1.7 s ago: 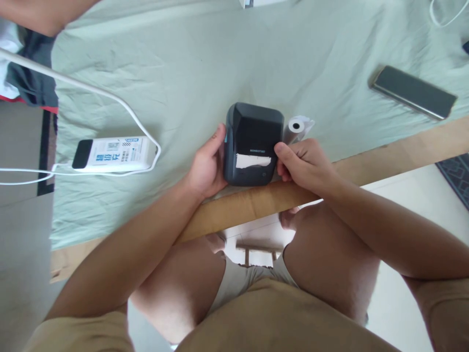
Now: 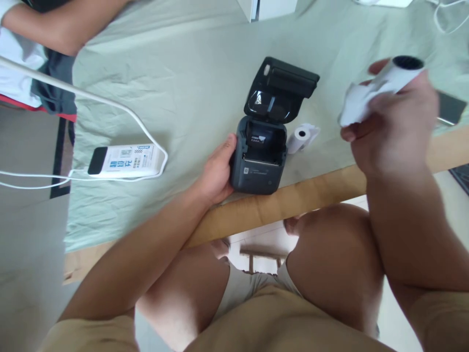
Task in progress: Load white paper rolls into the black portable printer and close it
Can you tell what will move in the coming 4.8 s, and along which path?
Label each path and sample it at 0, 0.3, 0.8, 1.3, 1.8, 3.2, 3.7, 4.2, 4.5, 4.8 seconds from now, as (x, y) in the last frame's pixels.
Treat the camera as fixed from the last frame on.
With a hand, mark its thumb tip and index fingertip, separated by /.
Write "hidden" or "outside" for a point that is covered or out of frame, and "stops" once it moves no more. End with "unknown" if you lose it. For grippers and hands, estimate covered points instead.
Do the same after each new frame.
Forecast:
white paper roll with wide black core: (385, 86) (347, 107) (333, 116) stops
white paper roll with narrow core: (300, 138) (300, 138) (298, 138) (306, 138) (269, 138) hidden hidden hidden hidden hidden
left hand: (234, 126)/(251, 140) (234, 124)/(249, 142) (235, 122)/(250, 140) (238, 121)/(258, 142) (252, 130)/(257, 140) (263, 172)/(249, 133) (264, 150)/(254, 137) (262, 149)/(253, 138) stops
right hand: (361, 97)/(351, 81) (320, 119)/(330, 107) (289, 148)/(284, 123) (291, 149)/(288, 130) (279, 142)/(272, 144) (280, 145)/(277, 122) (267, 153)/(266, 119) stops

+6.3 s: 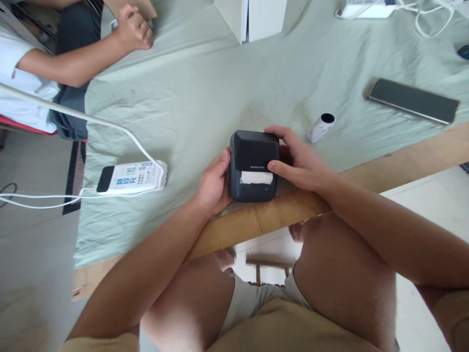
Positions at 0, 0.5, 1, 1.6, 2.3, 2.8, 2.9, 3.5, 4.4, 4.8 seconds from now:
white paper roll with wide black core: (322, 126) (322, 126) (322, 126) (322, 126) (322, 126) (333, 120) (330, 125) (259, 155) (257, 161) (257, 161)
white paper roll with narrow core: hidden hidden (257, 158) (323, 128) (289, 152) stops
left hand: (241, 144)/(245, 153) (232, 140)/(243, 155) (231, 141)/(244, 151) (232, 141)/(246, 151) (230, 139)/(244, 152) (225, 144)/(244, 151) (231, 143)/(245, 150) (246, 146)/(251, 150) (249, 157)/(248, 146) (260, 171)/(245, 144)
right hand: (262, 166)/(258, 134) (262, 173)/(265, 129) (278, 126)/(293, 131) (307, 137)/(306, 111) (306, 138)/(309, 117) (275, 158)/(270, 127) (255, 164)/(245, 125) (267, 154)/(260, 160) (263, 167)/(259, 174) (258, 173)/(255, 178)

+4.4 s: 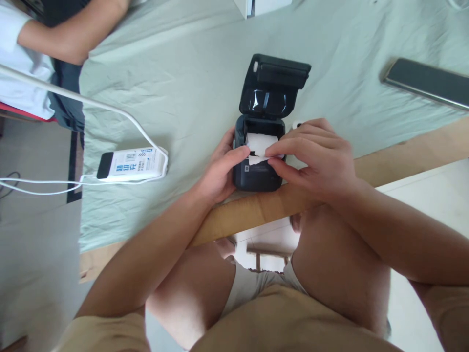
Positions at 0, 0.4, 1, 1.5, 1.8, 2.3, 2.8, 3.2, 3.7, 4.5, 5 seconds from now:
white paper roll with wide black core: (262, 146) (261, 146) (263, 148) hidden hidden hidden hidden hidden (262, 140) (374, 79) (335, 113)
left hand: (254, 140)/(252, 131) (265, 156)/(249, 129) (266, 162)/(251, 126) (259, 142)/(253, 133) (258, 138)/(253, 134) (240, 123)/(257, 128) (232, 124)/(252, 131) (236, 124)/(249, 135) (230, 126)/(251, 131) (232, 125)/(251, 135) (232, 122)/(252, 128)
right hand: (268, 152)/(264, 160) (262, 159)/(259, 164) (300, 125)/(302, 90) (276, 148)/(273, 140) (271, 150)/(267, 120) (273, 150)/(270, 119) (274, 149)/(267, 122) (272, 157)/(268, 122) (306, 108)/(299, 111) (349, 98)/(352, 72) (317, 127)/(328, 93)

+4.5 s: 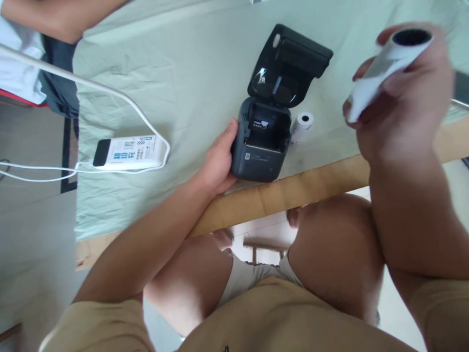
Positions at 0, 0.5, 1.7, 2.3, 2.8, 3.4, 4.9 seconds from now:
white paper roll with wide black core: (387, 67) (343, 104) stops
white paper roll with narrow core: (302, 125) (302, 125) (294, 150) (309, 104) (272, 118) (266, 131) hidden
left hand: (235, 115)/(254, 126) (235, 112)/(255, 119) (235, 114)/(254, 125) (249, 117)/(260, 127) (249, 118)/(260, 128) (249, 120)/(259, 128) (260, 127)/(257, 127)
right hand: (358, 88)/(363, 60) (321, 121)/(334, 86) (292, 162)/(292, 126) (305, 118)/(287, 88) (276, 128)/(266, 117) (278, 127)/(268, 135) (267, 142)/(267, 102)

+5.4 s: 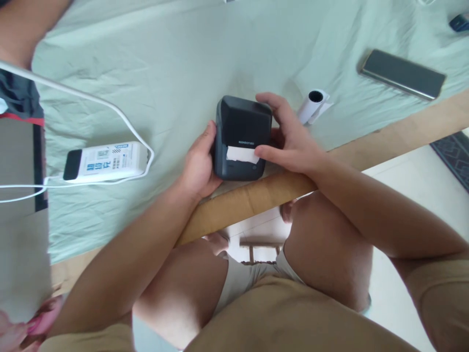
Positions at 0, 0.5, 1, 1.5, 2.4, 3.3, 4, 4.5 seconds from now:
white paper roll with wide black core: (311, 106) (311, 106) (311, 106) (311, 106) (312, 106) (281, 113) (242, 139) (248, 140)
white paper roll with narrow core: hidden (247, 139) (247, 136) (296, 121) (281, 127) stops
left hand: (217, 114)/(235, 129) (222, 117)/(235, 124) (218, 108)/(242, 128) (223, 112)/(242, 124) (220, 112)/(242, 123) (233, 122)/(241, 130) (238, 132)/(235, 128) (247, 152)/(235, 121)
right hand: (249, 150)/(247, 101) (272, 118)/(271, 98) (250, 143)/(238, 123) (275, 136)/(280, 118) (306, 112)/(313, 98) (281, 134)/(289, 112) (238, 156)/(246, 154) (286, 115)/(290, 63)

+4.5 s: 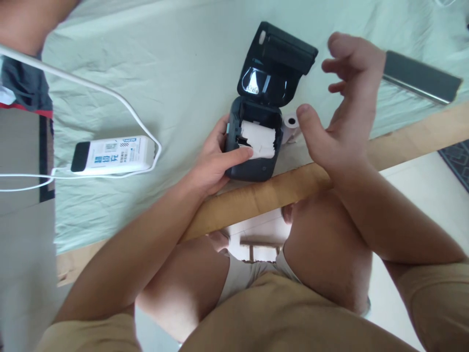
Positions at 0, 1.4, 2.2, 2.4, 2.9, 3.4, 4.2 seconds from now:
white paper roll with wide black core: (258, 138) (254, 136) (257, 136) (252, 146) (253, 137) hidden hidden
left hand: (257, 149)/(244, 118) (257, 150)/(241, 118) (256, 140)/(243, 121) (259, 146)/(243, 119) (258, 145)/(243, 122) (256, 139)/(243, 119) (249, 130)/(246, 121)
right hand: (299, 113)/(307, 60) (259, 157)/(256, 144) (264, 148)/(260, 152) (263, 153)/(260, 155) (268, 144)/(251, 136) (276, 141)/(266, 123) (266, 147)/(257, 112)

